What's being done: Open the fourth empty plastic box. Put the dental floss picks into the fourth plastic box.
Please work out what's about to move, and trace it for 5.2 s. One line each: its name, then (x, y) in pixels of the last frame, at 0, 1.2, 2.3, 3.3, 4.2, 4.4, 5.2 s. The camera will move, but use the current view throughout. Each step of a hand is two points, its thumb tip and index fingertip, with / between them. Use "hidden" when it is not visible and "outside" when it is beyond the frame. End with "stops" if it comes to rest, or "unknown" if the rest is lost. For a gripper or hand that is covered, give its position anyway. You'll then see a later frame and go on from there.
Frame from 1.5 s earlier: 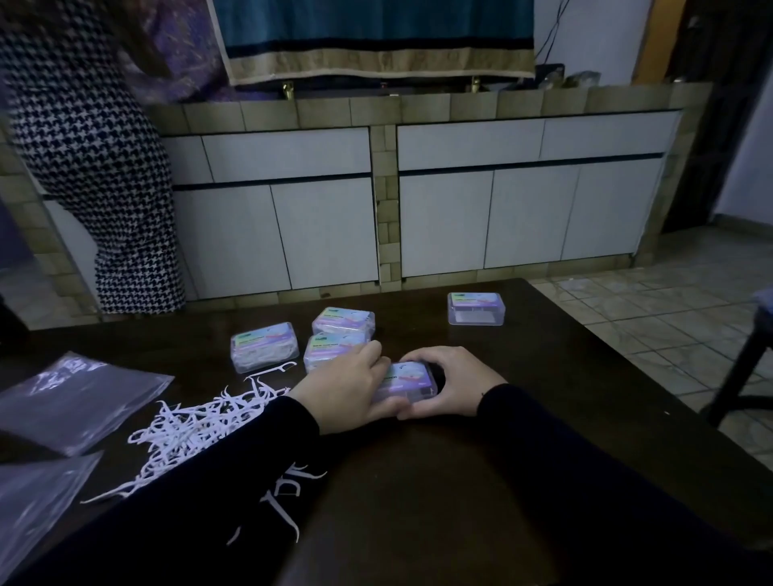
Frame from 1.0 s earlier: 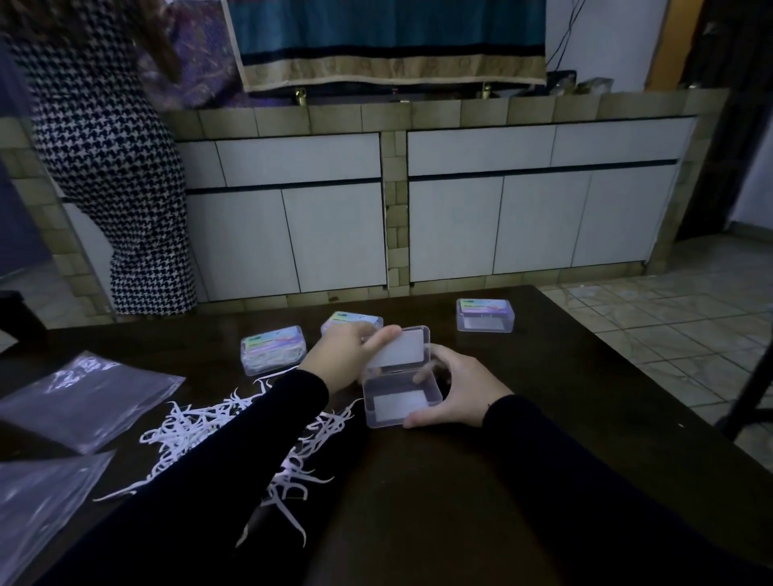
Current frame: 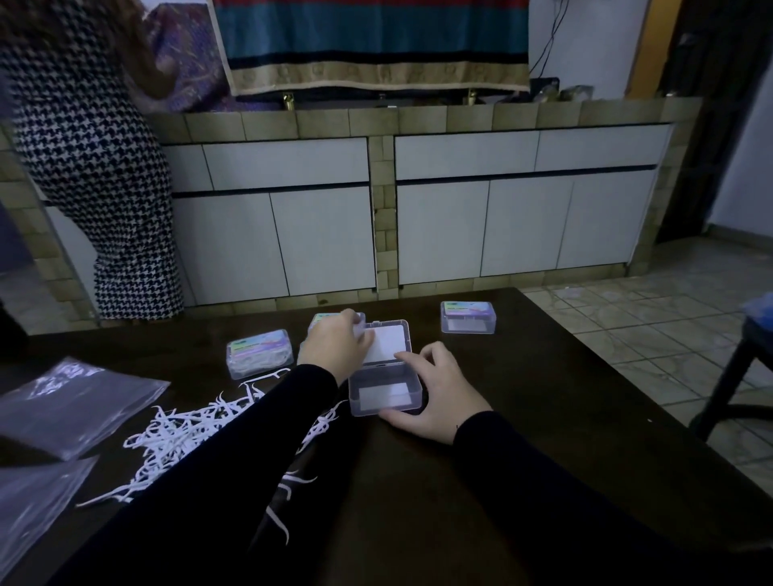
first small bunch of white floss picks: hidden hidden (194, 405) (205, 360) (340, 343) (340, 345) (359, 347)
second small bunch of white floss picks: hidden hidden (247, 395) (257, 339) (370, 358) (365, 373) (359, 401)
left hand: (368, 329)/(357, 314) (120, 446)/(168, 414) (196, 404)/(209, 390) (198, 366)/(186, 369) (327, 338)/(327, 339) (325, 339)/(326, 337) (346, 345)/(344, 343)
right hand: (380, 408)/(393, 348) (221, 380)/(244, 375) (240, 386)/(245, 392) (272, 310)/(263, 316) (374, 336)/(370, 337) (367, 354)/(360, 353) (374, 414)/(387, 357)

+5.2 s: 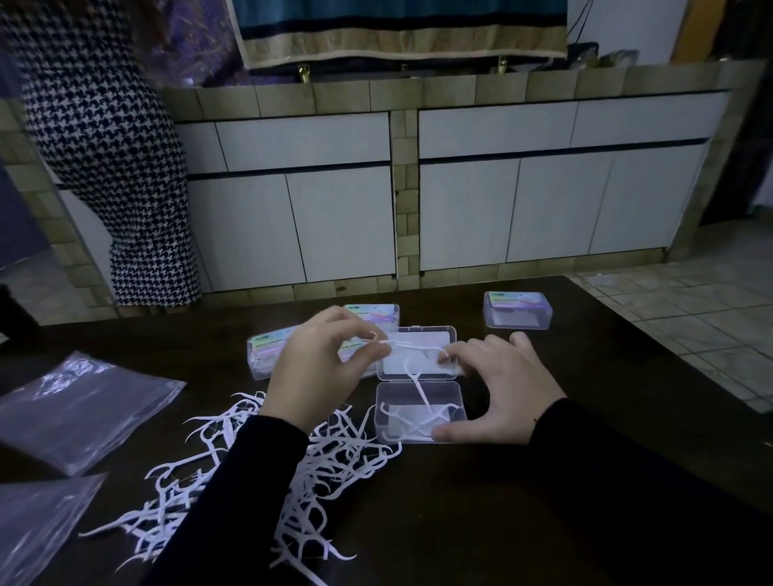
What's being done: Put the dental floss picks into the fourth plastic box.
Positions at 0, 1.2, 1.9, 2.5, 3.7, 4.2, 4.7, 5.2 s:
clear hinged plastic box: (419, 389) (409, 382) stops
first small bunch of white floss picks: (405, 349) (409, 383) (407, 405) (407, 405) hidden hidden hidden hidden
white floss pick: hidden hidden hidden hidden (320, 425) (314, 417) (297, 406) (297, 392)
left hand: (389, 346)/(386, 344) (402, 377)/(398, 378) (405, 378)/(406, 379) (319, 413)/(326, 412) (323, 432)/(338, 411) (317, 414)/(322, 408) (277, 389)/(285, 389) (273, 376)/(279, 378)
right hand: (426, 431)/(434, 359) (420, 428)/(423, 363) (417, 434)/(428, 344) (379, 493)/(428, 474) (337, 444)/(332, 431) (339, 430)/(343, 433) (324, 466)/(329, 423) (309, 447)/(301, 439)

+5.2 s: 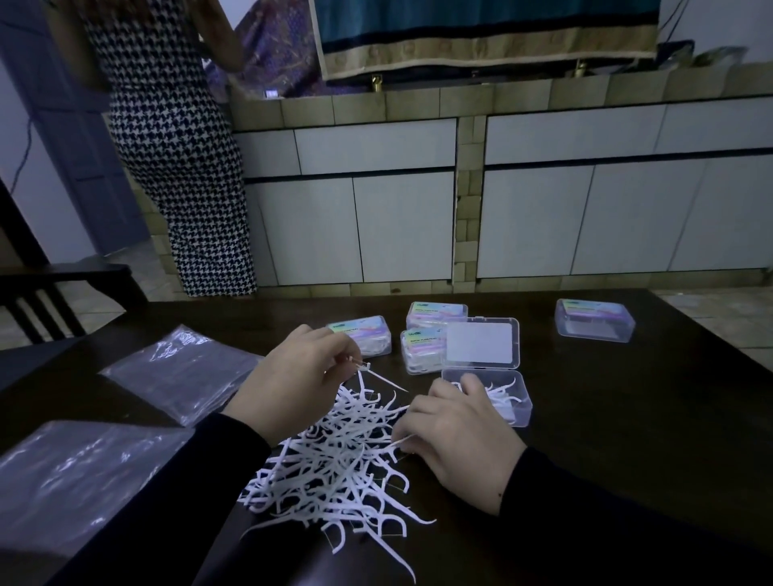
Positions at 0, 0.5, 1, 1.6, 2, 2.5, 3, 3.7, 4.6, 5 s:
white floss pick: (378, 376) (384, 376) (388, 339) (447, 365) (480, 383) (473, 401) hidden hidden hidden hidden
third small bunch of white floss picks: (400, 441) (397, 419) (467, 359) (489, 405) (489, 405) (489, 405) (489, 405) (489, 405) hidden hidden
left hand: (357, 359)/(363, 361) (364, 363)/(368, 365) (372, 347)/(367, 351) (437, 373)/(420, 380) (482, 362)/(478, 351) (445, 367)/(457, 363) (469, 380)/(462, 394) (479, 389)/(481, 401) (245, 425)/(262, 404) (281, 413)/(294, 369)
right hand: (388, 428)/(378, 420) (399, 433)/(393, 432) (486, 350)/(471, 336) (482, 377)/(491, 354) (492, 415)/(496, 355) (493, 414)/(499, 355) (493, 414)/(496, 353) (491, 414)/(494, 356) (329, 390)/(338, 363) (321, 384)/(339, 372)

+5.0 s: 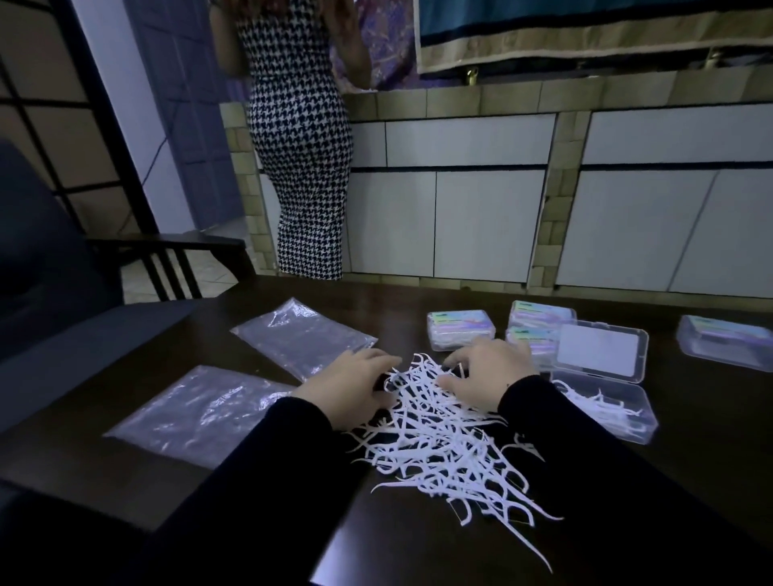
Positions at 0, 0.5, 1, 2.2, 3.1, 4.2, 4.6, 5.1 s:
clear hinged plastic box: (603, 382) (603, 382) (603, 382) (603, 382) (603, 382) (603, 382) (609, 378) (589, 375)
fourth small bunch of white floss picks: hidden hidden (460, 387) (493, 333) (646, 375) (623, 405) stops
white floss pick: hidden hidden (402, 383) (438, 327) (564, 284) (568, 314) (570, 371) (541, 355)
left hand: (394, 389)/(404, 351) (390, 384)/(426, 368) (405, 384)/(411, 370) (424, 328)/(420, 329) (541, 294)/(535, 296) (550, 321)/(547, 320) (572, 368)/(565, 367) (539, 353)/(544, 346)
right hand: (431, 368)/(443, 360) (431, 396)/(460, 376) (449, 380)/(456, 371) (472, 331)/(480, 335) (592, 351)/(605, 344) (581, 388)/(598, 388) (615, 424)/(611, 368) (595, 426)/(593, 368)

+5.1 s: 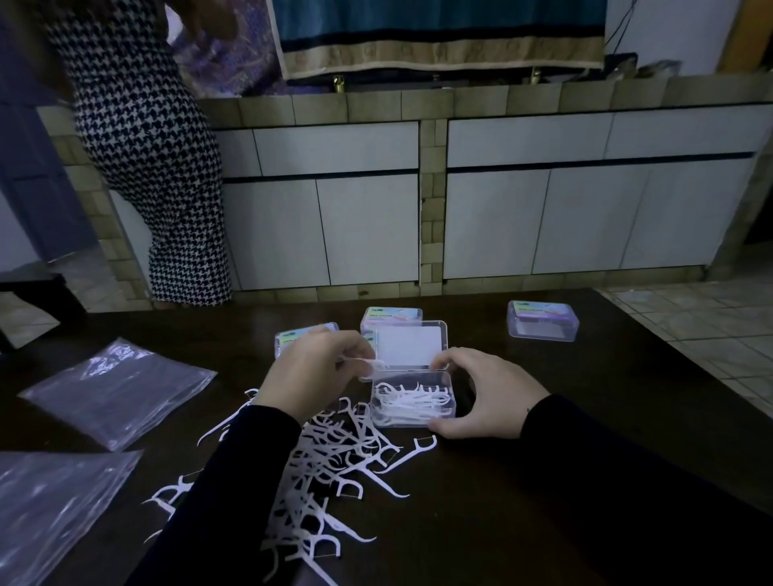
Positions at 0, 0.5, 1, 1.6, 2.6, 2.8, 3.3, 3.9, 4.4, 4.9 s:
white floss pick: (374, 362) (410, 373) (417, 397) hidden hidden hidden hidden hidden hidden hidden
white floss pick: hidden hidden hidden hidden hidden hidden (298, 410) (306, 396) (306, 384) (316, 337)
fifth small bunch of white floss picks: hidden hidden hidden hidden hidden hidden hidden (311, 451) (303, 443) (338, 370)
left hand: (371, 361)/(375, 354) (417, 370)/(420, 364) (399, 382)/(414, 390) (312, 408)/(327, 400) (295, 414)/(316, 387) (293, 407)/(308, 397) (293, 405)/(301, 401) (290, 406)/(293, 402) (291, 396)/(290, 393) (296, 347)/(290, 354)
right hand: (424, 425)/(425, 367) (420, 424)/(422, 365) (421, 423)/(422, 364) (339, 420)/(352, 393) (313, 434)/(355, 417) (324, 425)/(346, 418) (347, 416)/(351, 420) (313, 440)/(344, 424) (338, 418)/(338, 414) (362, 351)/(361, 352)

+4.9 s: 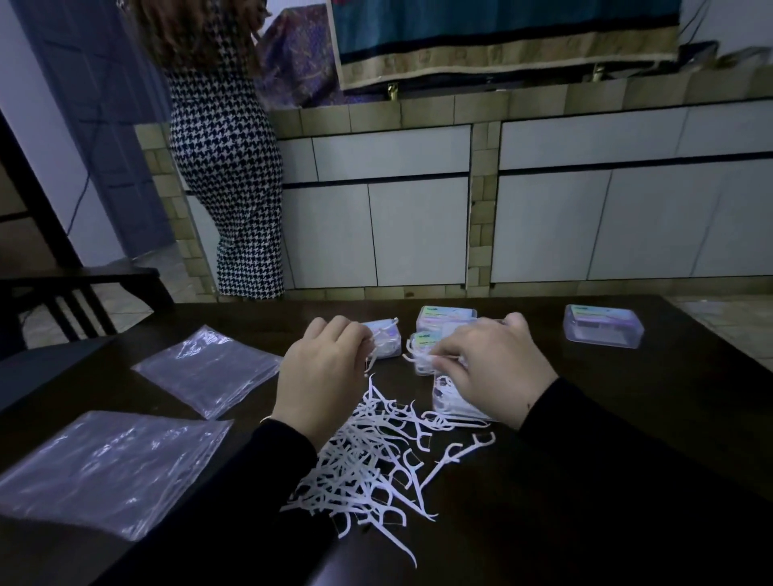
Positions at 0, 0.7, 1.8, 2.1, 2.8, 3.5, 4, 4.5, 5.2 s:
clear hinged plastic box: (463, 381) (463, 381) (478, 372) (478, 373) (476, 372) (473, 373) (472, 373) (472, 373) (468, 363)
white floss pick: (382, 330) (455, 309) (478, 373) (490, 383) (482, 390) (453, 366) (463, 384) (476, 393) hidden
fifth small bunch of white floss picks: (422, 353) (486, 377) (498, 397) (498, 397) (498, 397) (498, 397) (498, 397) (498, 397) hidden
left hand: (365, 338)/(359, 344) (443, 325)/(440, 328) (471, 373)/(474, 367) (488, 377)/(485, 374) (477, 384)/(489, 378) (448, 354)/(466, 339) (460, 363)/(463, 362) (464, 387)/(464, 384) (348, 412)/(361, 392)
right hand: (426, 344)/(422, 346) (470, 367)/(464, 366) (483, 413)/(479, 356) (481, 412)/(478, 355) (482, 413)/(478, 354) (481, 412)/(477, 354) (478, 412)/(477, 354) (475, 411)/(477, 357) (385, 403)/(386, 378)

